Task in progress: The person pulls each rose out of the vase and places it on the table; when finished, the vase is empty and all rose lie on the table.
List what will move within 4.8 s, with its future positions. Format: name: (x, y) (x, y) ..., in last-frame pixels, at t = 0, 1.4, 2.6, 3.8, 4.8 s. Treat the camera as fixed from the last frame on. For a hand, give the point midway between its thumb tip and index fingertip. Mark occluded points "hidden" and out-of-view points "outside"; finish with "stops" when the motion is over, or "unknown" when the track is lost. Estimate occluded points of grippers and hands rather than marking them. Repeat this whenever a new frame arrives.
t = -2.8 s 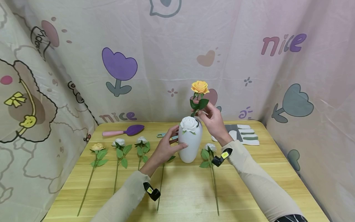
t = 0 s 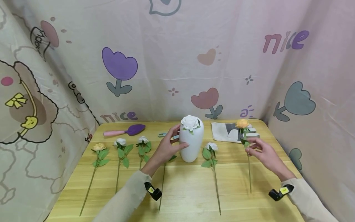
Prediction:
yellow rose: (246, 143) (236, 168) (238, 172) stops
white rose: (190, 123) (190, 123) (190, 123) (186, 115) (195, 102)
right hand: (244, 146) (236, 162) (201, 140) (183, 123) (191, 103)

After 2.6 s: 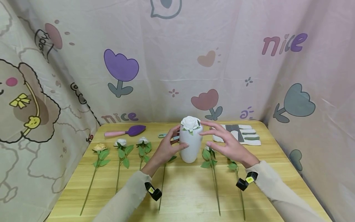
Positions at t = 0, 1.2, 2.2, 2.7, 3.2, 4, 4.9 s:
white rose: (191, 125) (186, 115) (195, 103) (194, 99) (186, 109) (181, 118) (246, 81)
right hand: (200, 140) (183, 124) (191, 104) (193, 99) (189, 110) (183, 126) (238, 87)

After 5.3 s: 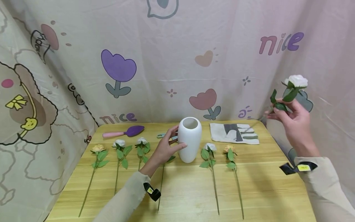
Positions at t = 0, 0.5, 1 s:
white rose: (281, 101) (287, 136) (271, 162)
right hand: (273, 104) (285, 139) (268, 162)

